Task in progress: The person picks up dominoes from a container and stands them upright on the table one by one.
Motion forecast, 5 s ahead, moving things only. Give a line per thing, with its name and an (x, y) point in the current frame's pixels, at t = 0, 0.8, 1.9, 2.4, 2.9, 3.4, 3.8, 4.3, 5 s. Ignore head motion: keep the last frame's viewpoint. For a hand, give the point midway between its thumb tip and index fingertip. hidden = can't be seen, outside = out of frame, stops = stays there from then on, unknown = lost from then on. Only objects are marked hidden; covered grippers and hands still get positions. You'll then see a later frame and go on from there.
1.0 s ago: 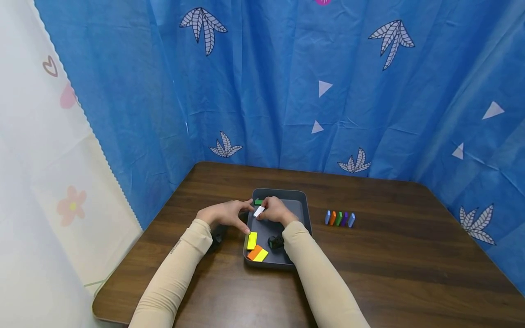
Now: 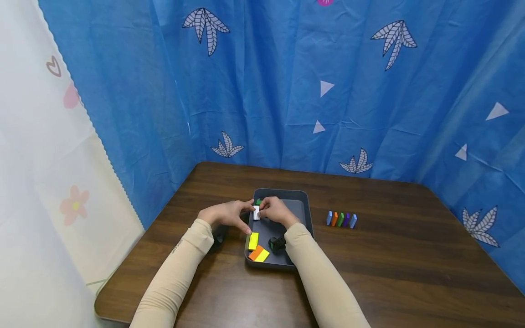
white domino: (256, 212) (256, 211) (261, 198) (278, 190) (291, 192) (317, 189) (338, 191) (359, 196) (365, 205)
right hand: (258, 214) (256, 212) (260, 198) (277, 187) (291, 190) (318, 187) (340, 191) (363, 195) (369, 203)

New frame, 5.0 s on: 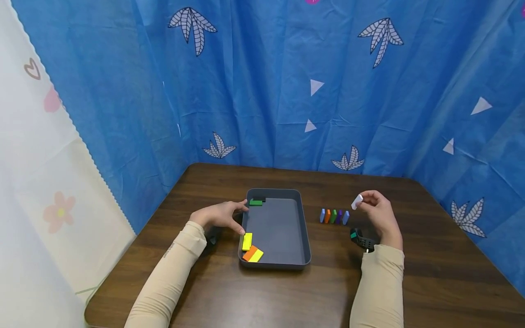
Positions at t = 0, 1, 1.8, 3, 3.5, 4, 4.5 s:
white domino: (357, 201) (353, 212) (351, 216) stops
right hand: (361, 200) (358, 211) (355, 215) (355, 217) (361, 212) (345, 188) (286, 190)

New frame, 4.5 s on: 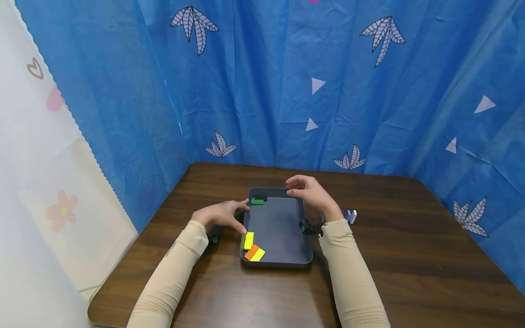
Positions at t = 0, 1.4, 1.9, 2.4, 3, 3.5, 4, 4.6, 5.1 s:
green domino: (258, 201) (258, 201) (257, 205) (256, 205) (256, 204) (261, 203) (266, 196) (283, 191) (312, 196)
right hand: (287, 189) (264, 206) (261, 208) (260, 208) (260, 204) (262, 200) (267, 192) (285, 185) (314, 192)

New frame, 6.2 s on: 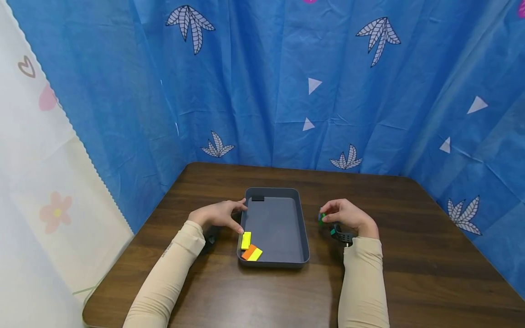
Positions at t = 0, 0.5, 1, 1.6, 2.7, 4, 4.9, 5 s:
right hand: (323, 218) (323, 222) (324, 224) (324, 222) (274, 194) (260, 198) (255, 203) (256, 204)

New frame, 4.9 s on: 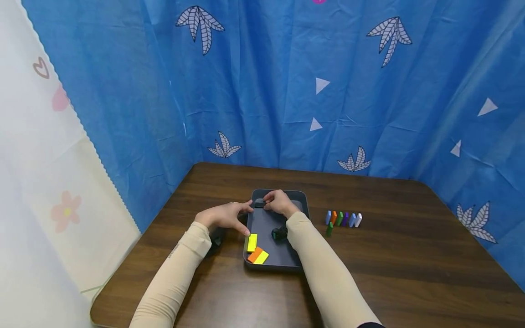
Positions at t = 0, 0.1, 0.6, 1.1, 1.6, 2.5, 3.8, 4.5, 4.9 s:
black domino: (260, 205) (261, 204) (261, 204) (262, 199) (265, 194) (280, 190) (315, 196) (334, 203) (339, 209)
right hand: (263, 205) (264, 206) (265, 207) (266, 201) (269, 194) (285, 190) (320, 195) (337, 201) (343, 207)

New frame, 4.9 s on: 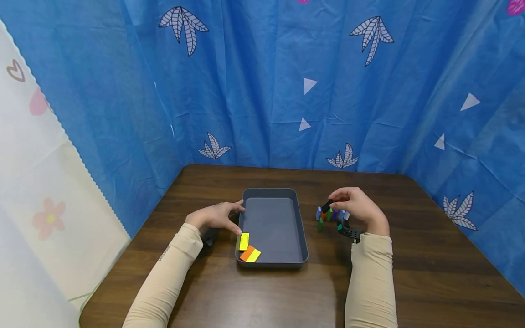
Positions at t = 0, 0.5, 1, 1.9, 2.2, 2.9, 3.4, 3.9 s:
black domino: (326, 206) (329, 211) (328, 218) (326, 225) (326, 225) (326, 225) (327, 225) hidden
right hand: (331, 204) (334, 210) (331, 216) (329, 222) (328, 223) (329, 219) (313, 204) (282, 199)

